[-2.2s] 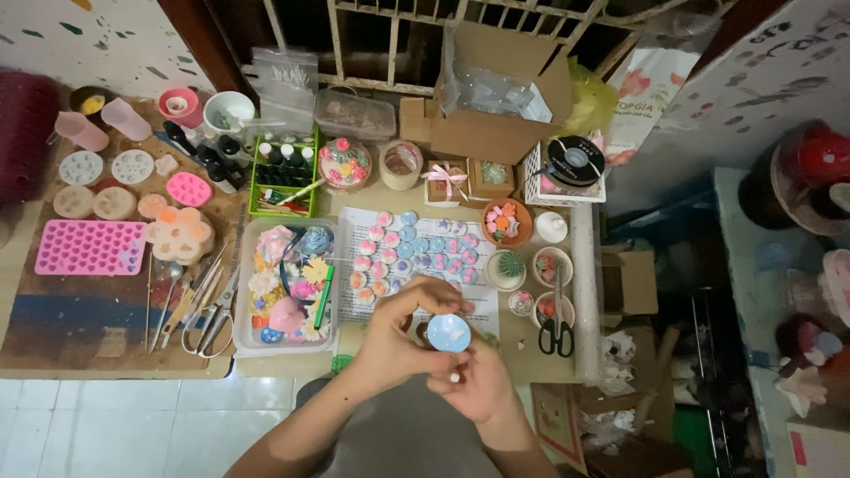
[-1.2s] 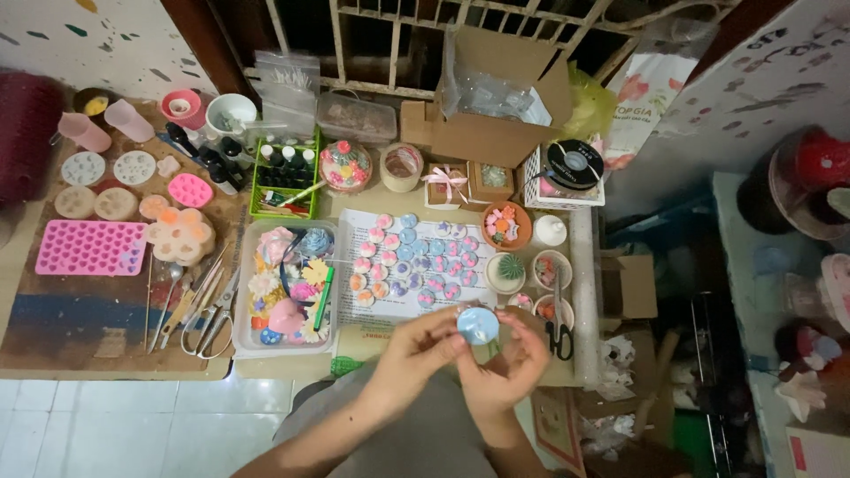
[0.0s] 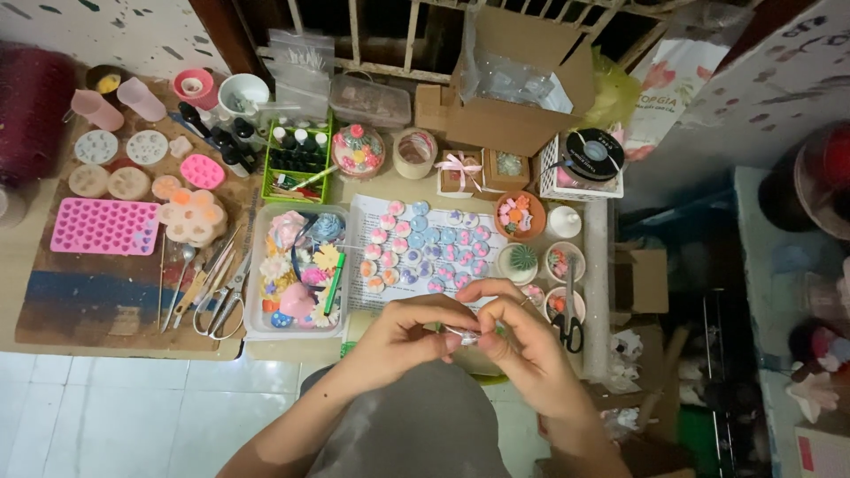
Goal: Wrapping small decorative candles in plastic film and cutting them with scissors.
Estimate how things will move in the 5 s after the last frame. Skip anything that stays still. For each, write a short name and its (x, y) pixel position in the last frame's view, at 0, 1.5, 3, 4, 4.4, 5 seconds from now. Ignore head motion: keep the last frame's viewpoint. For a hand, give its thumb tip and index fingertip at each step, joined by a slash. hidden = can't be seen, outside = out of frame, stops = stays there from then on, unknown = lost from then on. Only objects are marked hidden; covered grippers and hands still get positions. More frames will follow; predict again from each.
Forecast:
small round blue candle: (464, 336) (430, 298) (439, 222) stops
left hand: (453, 341)/(474, 328) (420, 275)/(429, 283) (354, 330)/(352, 331) (362, 325)/(363, 322) stops
right hand: (479, 333)/(486, 337) (422, 301)/(436, 266) (505, 344)/(505, 355) (400, 319)/(398, 316) stops

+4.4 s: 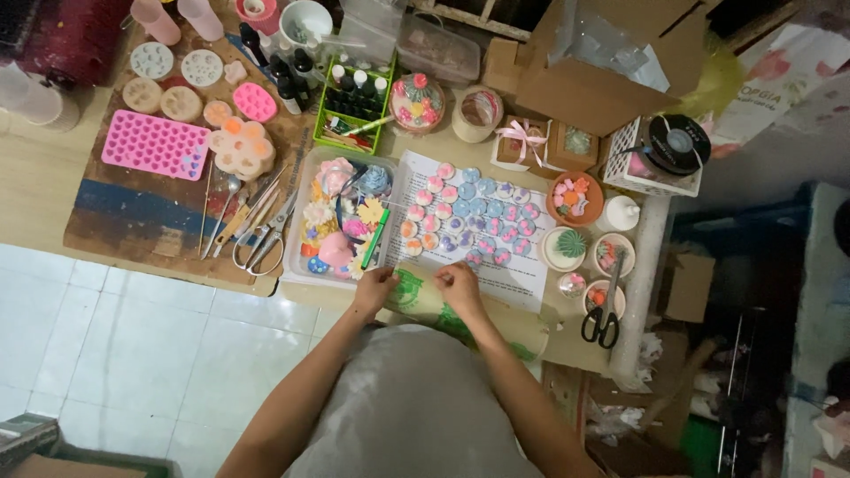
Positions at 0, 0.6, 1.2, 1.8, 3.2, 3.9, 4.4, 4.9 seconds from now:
left hand: (397, 277)/(395, 273) (397, 274)/(396, 271) (398, 275)/(397, 274) (399, 276)/(395, 274) (400, 274)/(396, 272) (417, 277)/(422, 262) (420, 277)/(423, 273) (408, 288)/(411, 282)

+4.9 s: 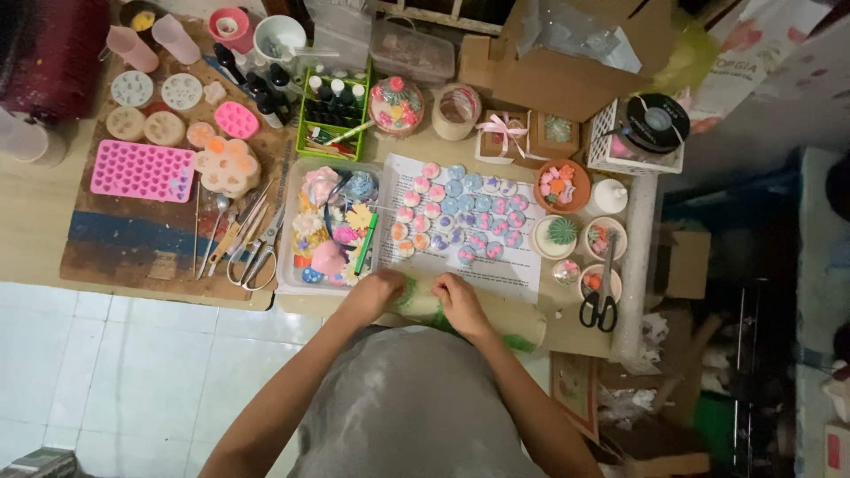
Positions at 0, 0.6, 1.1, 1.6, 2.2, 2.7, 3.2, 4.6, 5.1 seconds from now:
small round blue candle: (465, 202) (465, 202) (465, 202) (465, 202) (465, 202) (485, 198) (505, 221) (493, 256) (420, 264)
left hand: (400, 295)/(402, 288) (407, 298)/(405, 295) (417, 292)/(415, 291) (406, 264)/(414, 260) (418, 264)/(417, 264) (416, 267)/(416, 269) (417, 271)/(416, 270) (412, 274)/(412, 271) (414, 266)/(415, 263)
right hand: (436, 288)/(440, 287) (528, 303)/(557, 310) (521, 301)/(524, 307) (505, 254)/(512, 250) (480, 205)/(470, 186) (484, 206)/(491, 186) (526, 213)/(511, 209) (504, 263)/(496, 242) (431, 233)/(414, 249)

